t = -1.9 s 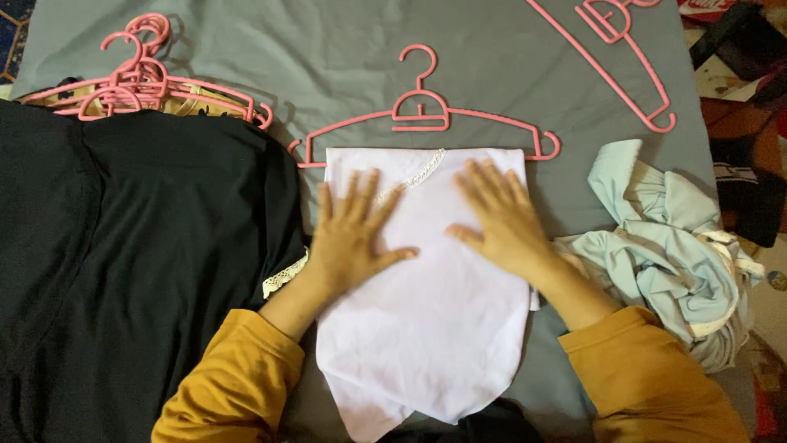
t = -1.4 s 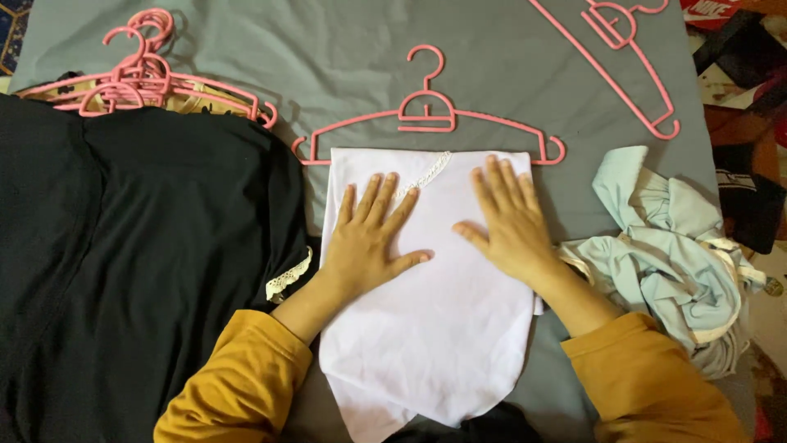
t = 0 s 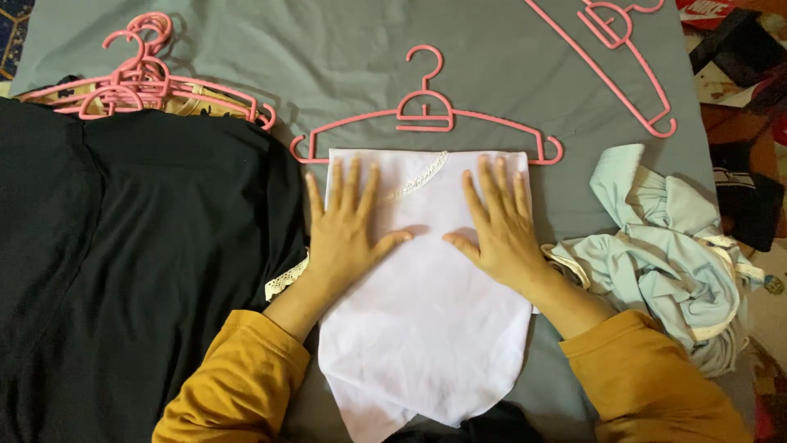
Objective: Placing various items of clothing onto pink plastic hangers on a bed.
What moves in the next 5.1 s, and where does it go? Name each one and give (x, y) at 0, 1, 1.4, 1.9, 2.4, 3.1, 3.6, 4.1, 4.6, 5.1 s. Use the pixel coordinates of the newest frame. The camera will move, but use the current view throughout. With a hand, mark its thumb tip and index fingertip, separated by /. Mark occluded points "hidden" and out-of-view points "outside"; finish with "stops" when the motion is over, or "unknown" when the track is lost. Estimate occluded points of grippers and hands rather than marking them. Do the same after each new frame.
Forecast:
lilac cloth with lace trim: (427, 285) (427, 285) (427, 285) (427, 285) (427, 285) (426, 292) (425, 287) (431, 283) (432, 302) (439, 305)
left hand: (414, 237)/(375, 165) (427, 253)/(410, 189) (426, 253)/(410, 188) (426, 254)/(410, 189) (428, 254)/(411, 188) (348, 338)/(323, 301) (345, 317)/(338, 310) (360, 323)/(345, 277) (350, 333)/(343, 328) (427, 295)/(423, 240)
right hand: (444, 239)/(467, 175) (436, 256)/(437, 196) (436, 256)/(436, 196) (436, 256)/(437, 197) (438, 255)/(437, 198) (516, 345)/(538, 292) (510, 313)/(527, 288) (532, 300)/(542, 274) (511, 323)/(530, 277) (442, 297)/(448, 244)

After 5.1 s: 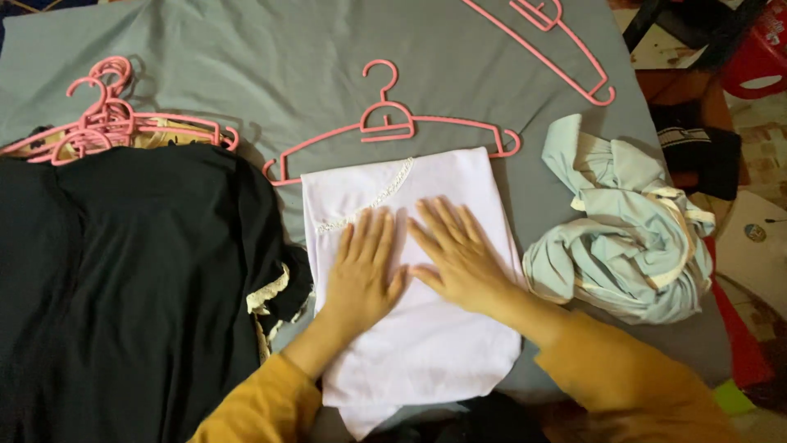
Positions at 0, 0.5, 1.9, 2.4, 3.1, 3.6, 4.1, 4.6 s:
left hand: (401, 272)/(389, 220) (404, 247)/(393, 192) (414, 270)/(388, 203) (405, 261)/(380, 200) (408, 265)/(388, 206) (413, 279)/(391, 209) (411, 277)/(390, 210) (376, 239)/(340, 182)
right hand: (416, 273)/(415, 222) (416, 244)/(420, 189) (414, 266)/(412, 206) (415, 254)/(415, 193) (414, 260)/(410, 202) (413, 274)/(402, 215) (410, 281)/(399, 218) (419, 243)/(430, 182)

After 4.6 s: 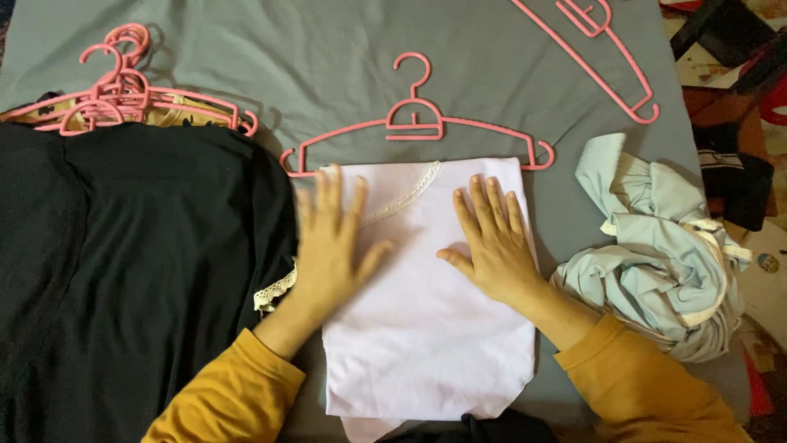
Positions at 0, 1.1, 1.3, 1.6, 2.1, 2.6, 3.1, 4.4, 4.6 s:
left hand: (393, 248)/(360, 183) (421, 282)/(405, 215) (418, 281)/(405, 214) (380, 233)/(346, 176) (418, 276)/(404, 212) (397, 256)/(360, 185) (432, 326)/(413, 243) (329, 175)/(300, 149) (327, 171)/(297, 161)
right hand: (438, 255)/(456, 190) (423, 290)/(418, 227) (422, 292)/(419, 228) (422, 290)/(418, 228) (425, 288)/(420, 226) (442, 252)/(458, 188) (433, 329)/(430, 256) (543, 134)/(540, 124) (542, 131)/(552, 114)

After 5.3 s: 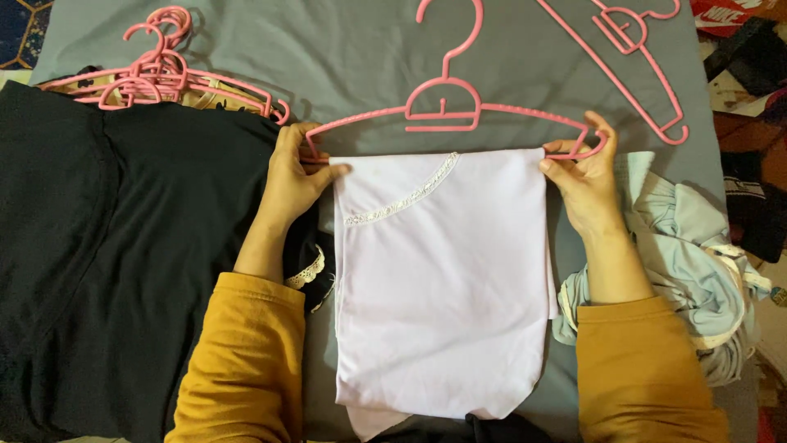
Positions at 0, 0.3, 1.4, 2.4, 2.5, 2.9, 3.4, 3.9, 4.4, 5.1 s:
pink plastic hanger: (443, 111) (445, 108) (473, 149) (500, 120) (492, 128) (495, 129) (511, 121) (477, 156) (446, 102) (451, 123)
left hand: (347, 168)/(321, 134) (344, 173)/(320, 140) (342, 171)/(343, 115) (366, 200)/(350, 195) (371, 205)/(351, 194) (350, 214)/(339, 207) (362, 180)/(340, 138) (358, 159)/(353, 155) (326, 133)/(326, 142) (333, 142)/(332, 143)
right hand: (541, 166)/(585, 120) (549, 169)/(591, 114) (573, 145)/(565, 140) (568, 146)/(580, 145) (561, 149)/(574, 146) (559, 150)/(572, 145) (581, 143)/(594, 142) (560, 161)/(577, 146) (544, 166)/(639, 113) (545, 159)/(571, 121)

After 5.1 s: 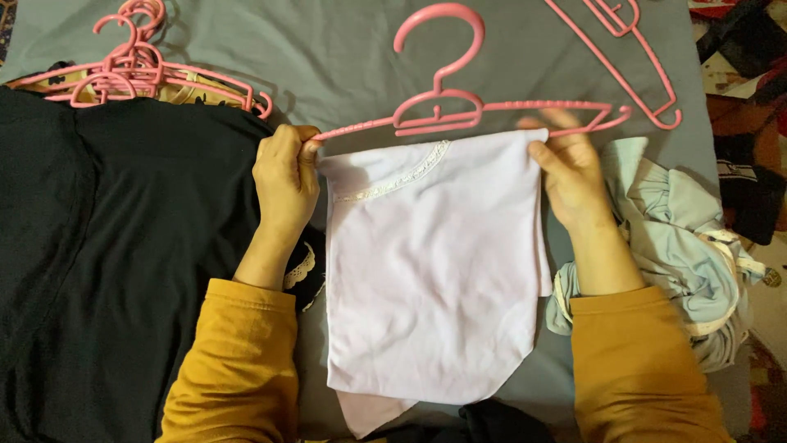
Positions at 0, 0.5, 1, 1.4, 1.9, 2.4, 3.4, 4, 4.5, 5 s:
pink plastic hanger: (439, 114) (446, 72) (457, 76) (456, 76) (451, 87) (438, 93) (444, 85) (449, 100) (462, 148) (451, 150)
left hand: (318, 138)/(316, 139) (304, 133)/(272, 101) (336, 149)/(307, 123) (330, 145)/(302, 119) (328, 145)/(298, 118) (328, 145)/(268, 95) (337, 151)/(301, 124) (335, 148)/(295, 115) (330, 156)/(299, 107) (331, 159)/(299, 108)
right hand: (535, 148)/(561, 108) (540, 145)/(542, 131) (535, 149)/(540, 132) (534, 149)/(538, 134) (538, 143)/(616, 103) (539, 143)/(585, 108) (514, 156)/(550, 114) (496, 163)/(496, 147) (488, 171)/(486, 157) (512, 149)/(509, 129)

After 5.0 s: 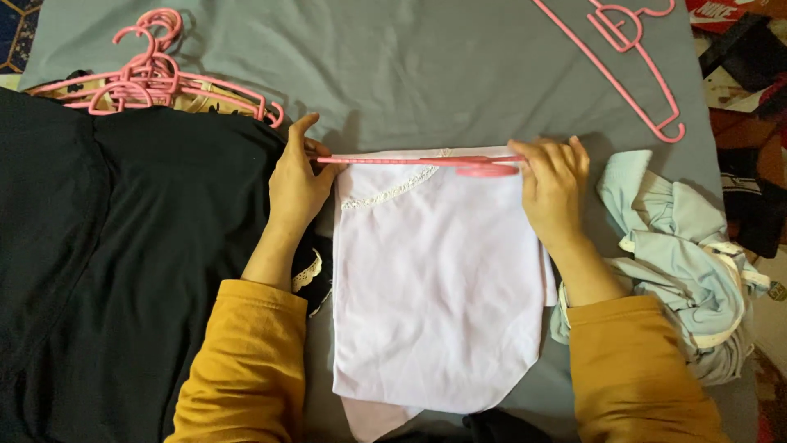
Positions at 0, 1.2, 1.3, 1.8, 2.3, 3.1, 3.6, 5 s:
pink plastic hanger: (461, 161) (455, 141) (455, 148) (457, 142) (460, 149) (448, 175) (455, 128) (456, 141)
left hand: (343, 167)/(315, 117) (441, 224)/(440, 168) (443, 224)/(442, 167) (441, 222)/(430, 164) (443, 224)/(430, 163) (443, 216)/(425, 163) (435, 212)/(421, 160) (437, 209)/(428, 157)
right hand: (521, 161)/(519, 142) (511, 148)/(512, 137) (509, 152)/(510, 143) (509, 151)/(512, 141) (479, 194)/(478, 188) (458, 200)/(464, 174) (529, 157)/(523, 145) (509, 149)/(518, 136)

